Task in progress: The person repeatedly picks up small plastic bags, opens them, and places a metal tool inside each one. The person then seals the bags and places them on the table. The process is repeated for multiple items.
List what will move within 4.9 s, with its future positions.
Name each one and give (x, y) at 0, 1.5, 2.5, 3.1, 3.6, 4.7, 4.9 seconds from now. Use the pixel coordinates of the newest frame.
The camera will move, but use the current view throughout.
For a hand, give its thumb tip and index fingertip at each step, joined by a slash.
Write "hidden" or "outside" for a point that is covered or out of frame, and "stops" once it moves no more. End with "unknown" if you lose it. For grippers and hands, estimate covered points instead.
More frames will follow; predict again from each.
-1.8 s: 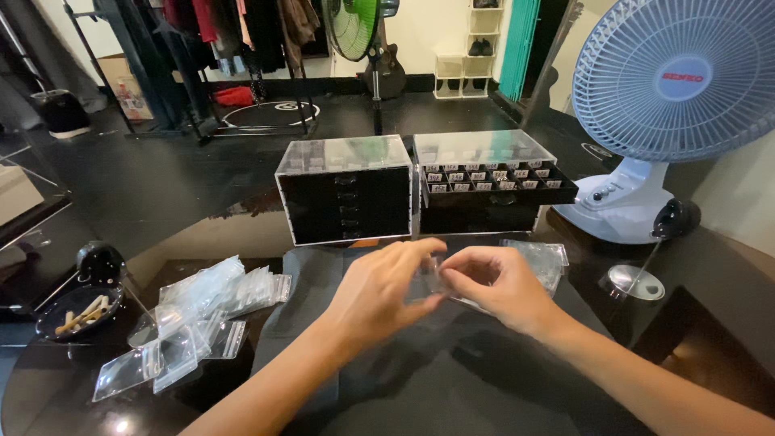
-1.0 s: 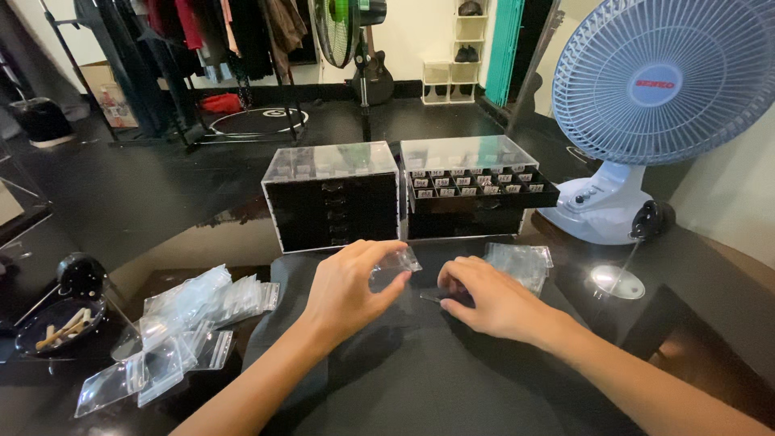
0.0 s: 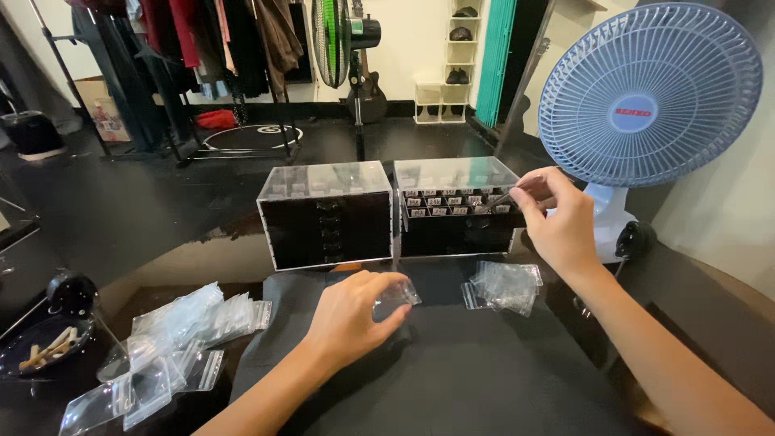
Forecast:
metal tweezers: (506, 196) (469, 242) (449, 353) stops
small clear zip bag: (398, 297) (393, 286) (420, 299) (419, 294) (421, 294) (484, 283) (489, 285)
left hand: (405, 308)/(405, 283) (407, 299)/(395, 277) (418, 298)/(419, 294) (418, 294)/(414, 294) (415, 295)/(413, 292) (295, 261)/(289, 264) (220, 266)/(209, 270)
right hand: (515, 192)/(518, 189) (476, 241)/(473, 239) (428, 296)/(426, 294) (431, 292)/(429, 290) (430, 288)/(432, 286) (488, 267)/(479, 272) (491, 281)/(489, 278)

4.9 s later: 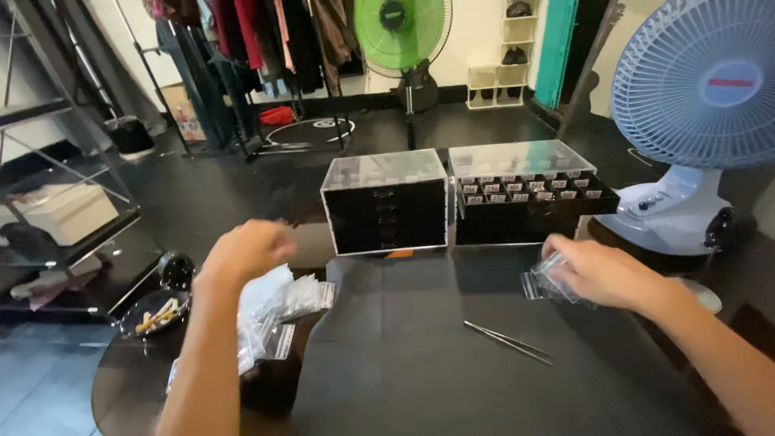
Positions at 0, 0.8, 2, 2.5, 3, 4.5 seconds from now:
metal tweezers: (507, 343) (507, 343) (507, 343) (507, 343) (507, 343) (570, 181)
small clear zip bag: (551, 274) (536, 276) hidden hidden hidden hidden
small clear zip bag: hidden hidden (482, 273) (468, 314) (484, 301) (437, 271)
left hand: (289, 249)/(280, 253) (291, 280)/(282, 276) (473, 286)/(487, 273) (467, 290)/(469, 297) (477, 295)/(471, 299) (443, 285)/(442, 250)
right hand: (553, 270)/(550, 266) (526, 281)/(522, 265) (488, 285)/(487, 297) (479, 304)/(474, 315) (481, 291)/(485, 303) (588, 172)/(595, 169)

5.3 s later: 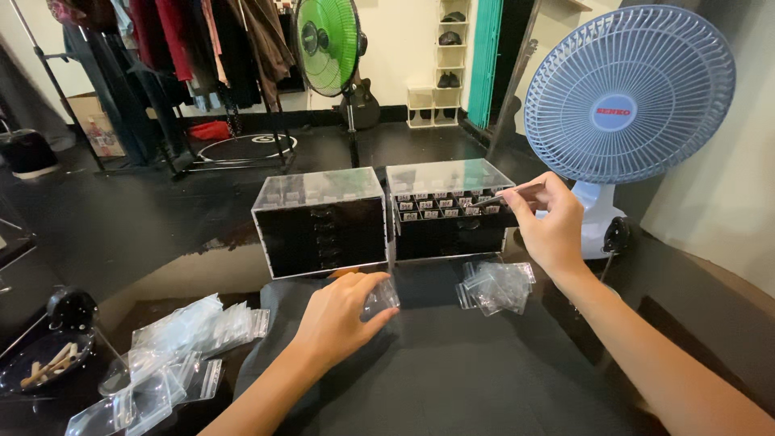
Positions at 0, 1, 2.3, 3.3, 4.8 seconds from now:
metal tweezers: (503, 196) (504, 194) (414, 346) (433, 347) (433, 347)
small clear zip bag: (381, 296) (384, 296) (400, 296) (418, 301) (475, 276)
left hand: (393, 310)/(386, 278) (397, 308)/(390, 278) (394, 281)/(391, 277) (414, 299)/(412, 294) (217, 295)/(193, 294)
right hand: (506, 191)/(517, 198) (512, 187)/(523, 193) (422, 332)/(422, 323) (426, 295)/(424, 292) (478, 276)/(472, 265)

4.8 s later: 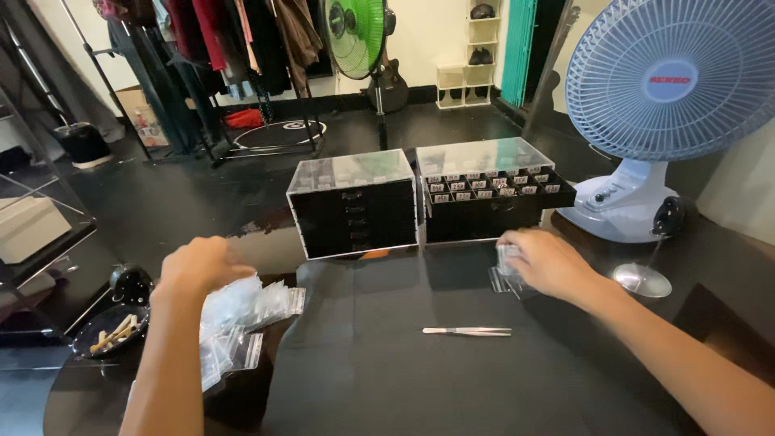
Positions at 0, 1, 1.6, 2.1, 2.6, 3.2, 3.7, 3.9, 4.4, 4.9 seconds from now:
metal tweezers: (466, 331) (466, 331) (466, 331) (466, 331) (466, 331) (466, 331) (446, 331) (445, 312) (536, 171) (540, 174)
small clear zip bag: hidden (445, 270) (444, 307) (454, 306) (446, 295) (451, 290) (410, 261) (404, 262) (412, 269) (418, 276)
left hand: (256, 274)/(234, 273) (444, 282)/(446, 269) (433, 293)/(431, 294) (441, 297)/(438, 297) (447, 307)/(446, 276) (455, 290)/(447, 280) (415, 268)/(412, 250) (413, 265)/(407, 251) (421, 274)/(414, 259) (425, 280)/(422, 266)
right hand: (511, 260)/(505, 248) (451, 266)/(436, 289) (443, 300)/(439, 300) (443, 305)/(443, 300) (446, 288)/(456, 295) (450, 279)/(453, 289) (459, 337)/(457, 333) (457, 312)/(451, 312) (537, 163)/(548, 161) (526, 175)/(535, 174)

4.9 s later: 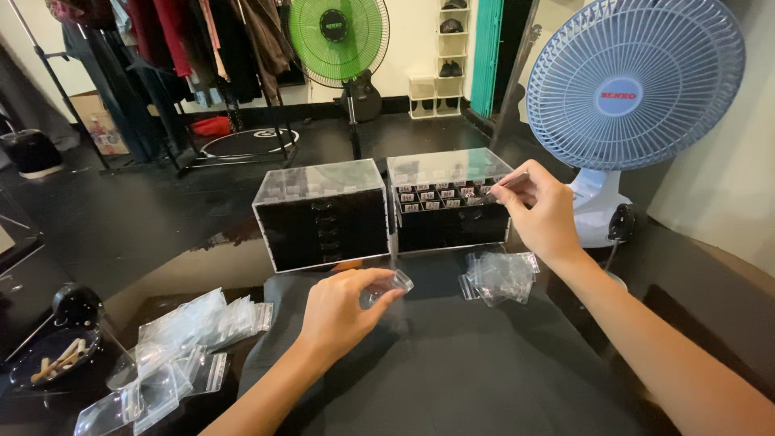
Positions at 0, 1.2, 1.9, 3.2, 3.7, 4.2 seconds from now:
metal tweezers: (506, 185) (442, 249) (412, 349) (440, 347) stops
small clear zip bag: (390, 288) (401, 286) (385, 284) (421, 302) (421, 302) (440, 278)
left hand: (397, 293)/(394, 277) (407, 297)/(403, 277) (387, 272)/(390, 275) (417, 290)/(420, 297) (419, 290)/(419, 297) (388, 284)/(390, 286)
right hand: (493, 186)/(502, 184) (439, 245)/(446, 239) (422, 351)/(435, 342) (426, 284)/(427, 291) (424, 285)/(427, 294) (442, 268)/(438, 270)

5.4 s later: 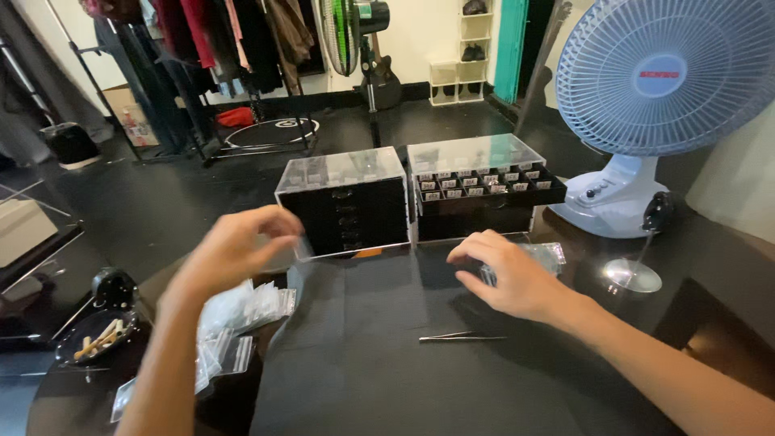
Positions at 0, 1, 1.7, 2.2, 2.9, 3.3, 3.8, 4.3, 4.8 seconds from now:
metal tweezers: (460, 338) (460, 338) (460, 338) (460, 338) (504, 190) (528, 172) stops
small clear zip bag: (297, 249) (443, 301) (441, 289) (420, 273) (410, 275) (413, 281) stops
left hand: (292, 242)/(299, 233) (417, 288)/(437, 299) (445, 314)/(440, 271) (423, 277)/(422, 262) (414, 278)/(413, 262) (415, 283)/(415, 267) stops
right hand: (460, 278)/(451, 266) (441, 297)/(442, 306) (442, 294)/(448, 302) (455, 301)/(451, 300) (514, 179)/(517, 173) (531, 164)/(542, 165) (532, 163)/(537, 167) (532, 166)/(538, 169) (538, 159)/(546, 162)

